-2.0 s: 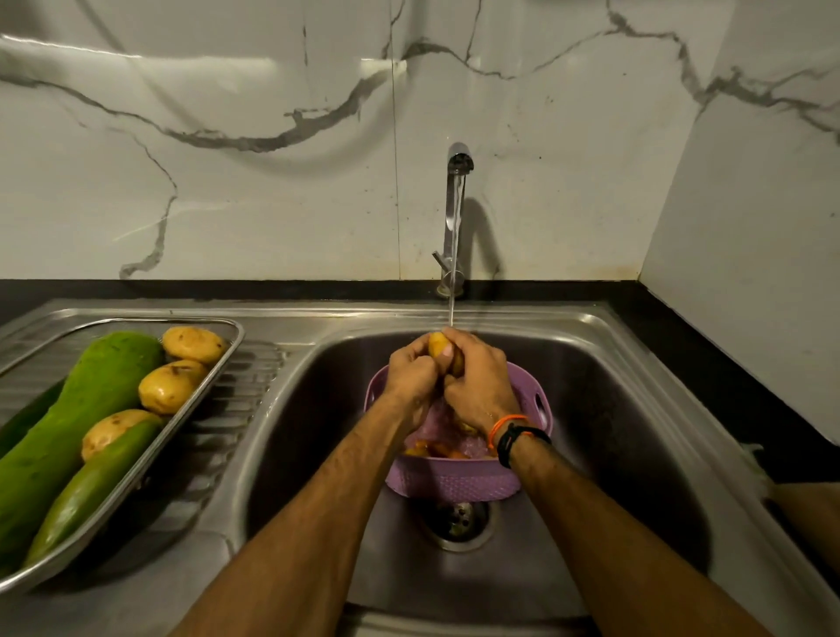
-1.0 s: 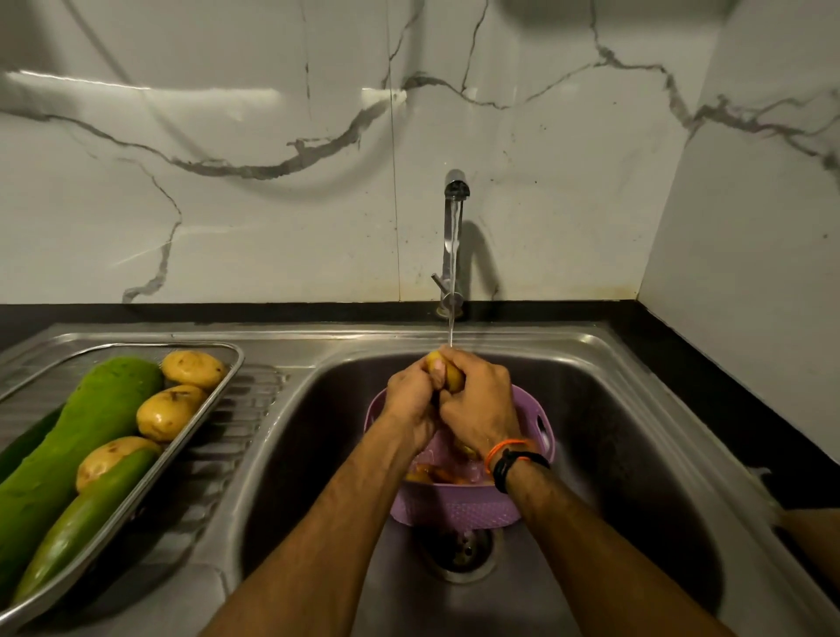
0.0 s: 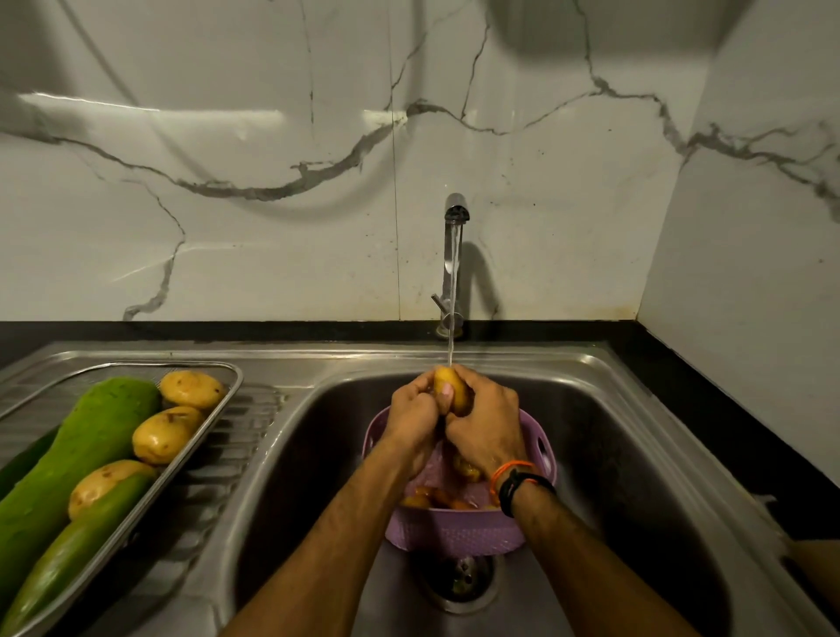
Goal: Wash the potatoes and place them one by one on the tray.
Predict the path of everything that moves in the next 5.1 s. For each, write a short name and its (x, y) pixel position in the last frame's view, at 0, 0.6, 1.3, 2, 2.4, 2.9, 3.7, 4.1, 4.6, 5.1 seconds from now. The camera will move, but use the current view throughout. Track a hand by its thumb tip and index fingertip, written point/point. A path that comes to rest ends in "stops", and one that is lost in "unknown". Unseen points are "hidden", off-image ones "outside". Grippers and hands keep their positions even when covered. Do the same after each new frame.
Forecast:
left hand: (448, 400)/(462, 375) (448, 395)/(456, 377) (443, 399)/(454, 375) (448, 400)/(460, 383) (434, 396)/(448, 384) (441, 399)/(445, 378) (434, 396)/(444, 376) (441, 397)/(444, 380) (445, 399)/(442, 383) (444, 399)/(446, 376)

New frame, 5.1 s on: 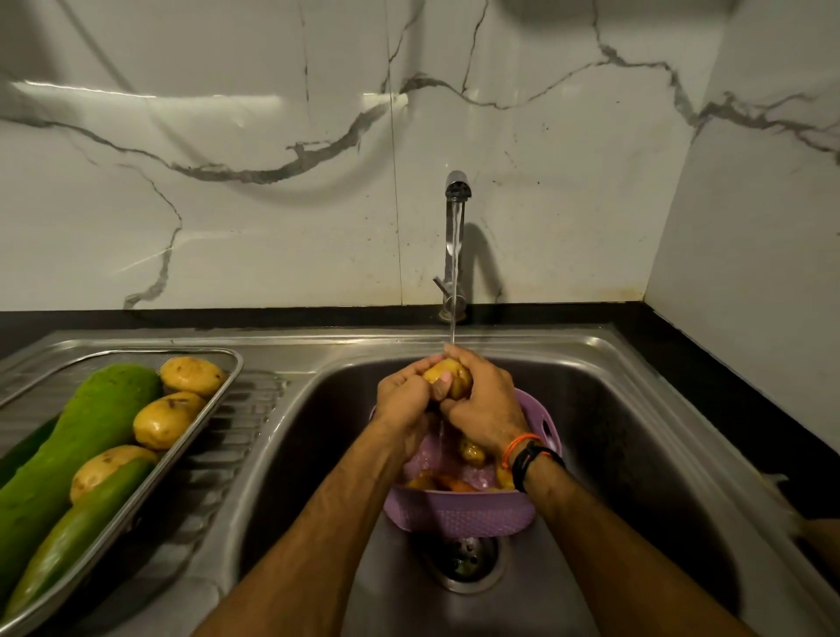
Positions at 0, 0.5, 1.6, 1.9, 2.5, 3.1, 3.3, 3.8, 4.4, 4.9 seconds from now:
left hand: (447, 382)/(449, 359) (450, 376)/(450, 361) (440, 379)/(436, 352) (447, 376)/(438, 348) (452, 376)/(441, 348) (443, 372)/(445, 361) (447, 377)/(450, 365) (437, 376)/(443, 365) (435, 362)/(443, 369) (441, 366)/(450, 374)
right hand: (447, 400)/(449, 346) (447, 399)/(452, 343) (439, 383)/(435, 353) (446, 383)/(443, 341) (446, 387)/(445, 343) (449, 388)/(453, 347) (453, 392)/(446, 350) (444, 389)/(441, 345) (447, 378)/(462, 345) (435, 400)/(451, 337)

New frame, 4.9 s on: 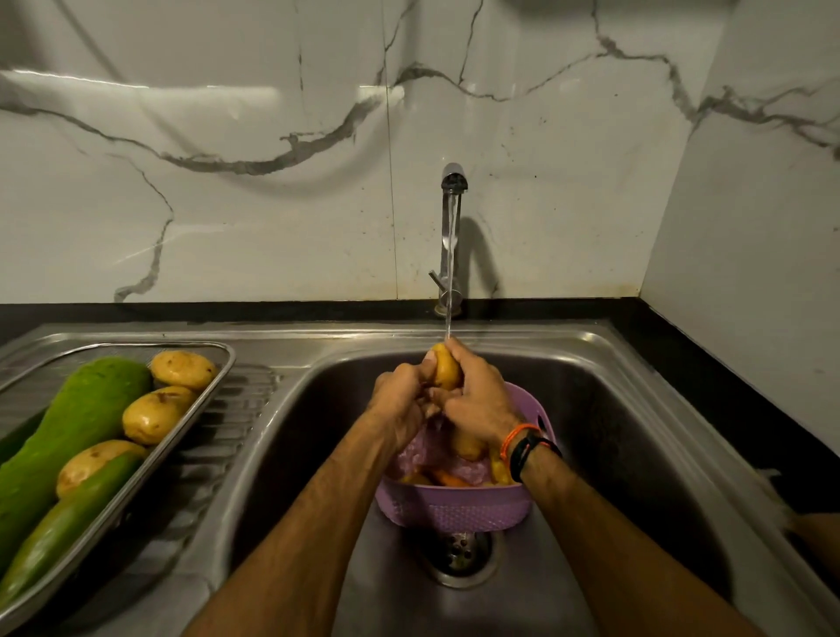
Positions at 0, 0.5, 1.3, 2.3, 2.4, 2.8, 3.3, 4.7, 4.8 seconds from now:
small yellow potato: (445, 365) (439, 365) (432, 360) (439, 360) (439, 363) (445, 375) (449, 383) (357, 415) (329, 411)
left hand: (436, 361)/(445, 369) (446, 361)/(457, 359) (438, 369)/(450, 360) (438, 361)/(450, 356) (437, 363)/(450, 358) (429, 356)/(443, 362) (415, 351)/(445, 366) (368, 435)/(359, 413) (374, 501)/(358, 468)
right hand: (430, 395)/(446, 332) (438, 395)/(441, 332) (440, 389)/(434, 342) (435, 383)/(444, 346) (434, 392)/(447, 350) (464, 362)/(453, 363) (489, 359)/(468, 374) (392, 500)/(401, 473) (386, 506)/(399, 479)

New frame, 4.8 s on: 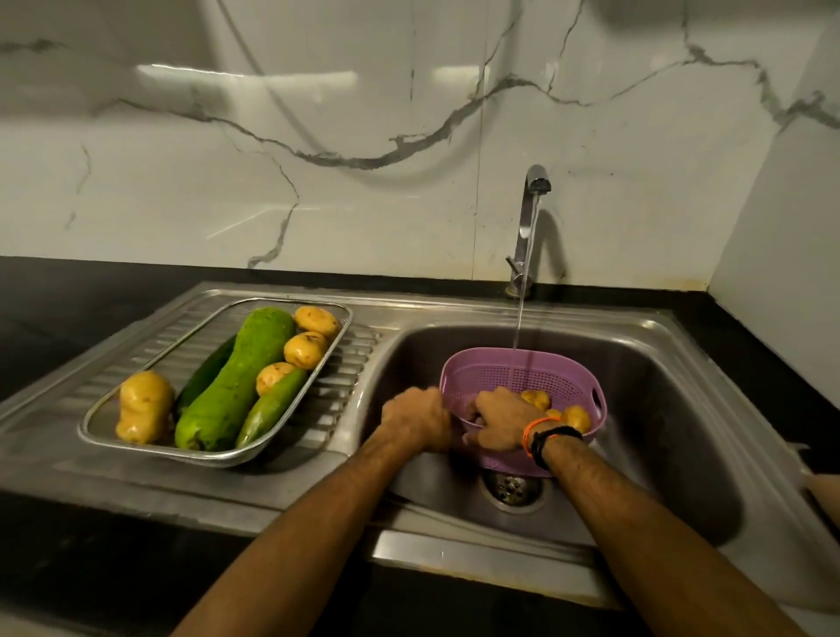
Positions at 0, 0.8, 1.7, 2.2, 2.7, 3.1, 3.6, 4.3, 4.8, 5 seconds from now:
small yellow potato: (423, 362) (251, 316) (222, 334) (207, 343) stops
small yellow potato: hidden hidden hidden hidden hidden hidden (505, 381) (513, 347) (512, 340) (511, 339)
left hand: (454, 432)/(440, 409) (259, 340)/(244, 313) (246, 337)/(231, 289) (460, 375)/(442, 340) (506, 419)/(491, 403) (502, 428)/(486, 414) (505, 376)/(508, 384) (512, 348)/(519, 329) (507, 339)/(514, 324) (505, 339)/(511, 324)
right hand: (461, 439)/(470, 422) (298, 349)/(301, 329) (300, 338)/(306, 320) (530, 368)/(527, 350) (533, 410)/(535, 406) (540, 426)/(538, 420) (531, 412)/(531, 391) (514, 366)/(513, 323) (509, 362)/(514, 317) (509, 357)/(506, 325)

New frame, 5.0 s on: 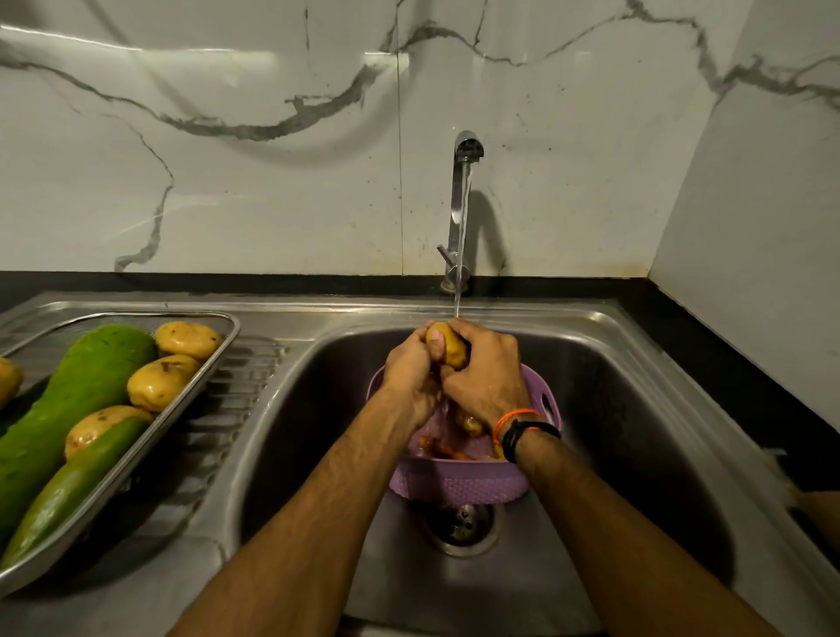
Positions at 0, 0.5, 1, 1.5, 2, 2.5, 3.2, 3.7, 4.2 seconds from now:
left hand: (440, 344)/(447, 324) (444, 342)/(450, 326) (445, 346)/(456, 326) (446, 349)/(458, 326) (452, 344)/(459, 328) (457, 345)/(468, 330) (452, 345)/(459, 325) stops

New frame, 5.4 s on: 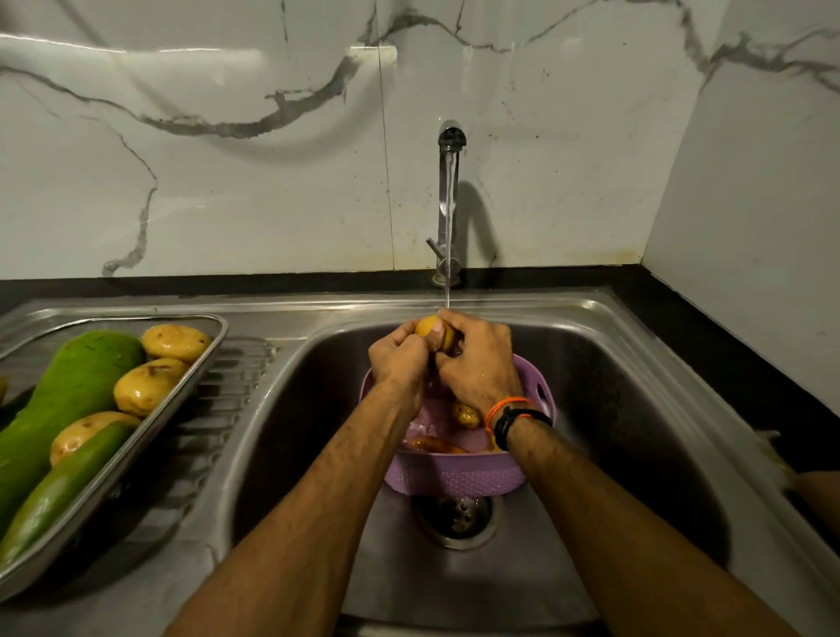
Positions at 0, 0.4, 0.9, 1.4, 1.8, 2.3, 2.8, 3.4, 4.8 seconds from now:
left hand: (444, 337)/(440, 320) (447, 341)/(446, 328) (443, 342)/(436, 325) (446, 347)/(434, 319) (446, 349)/(434, 317) (444, 343)/(450, 327) (447, 342)/(451, 322) (454, 347)/(449, 323) (444, 340)/(449, 337)
right hand: (438, 349)/(436, 314) (438, 359)/(434, 323) (434, 357)/(430, 321) (441, 364)/(435, 322) (437, 361)/(433, 325) (435, 368)/(438, 317) (440, 364)/(434, 317) (442, 376)/(440, 323) (431, 371)/(422, 328)

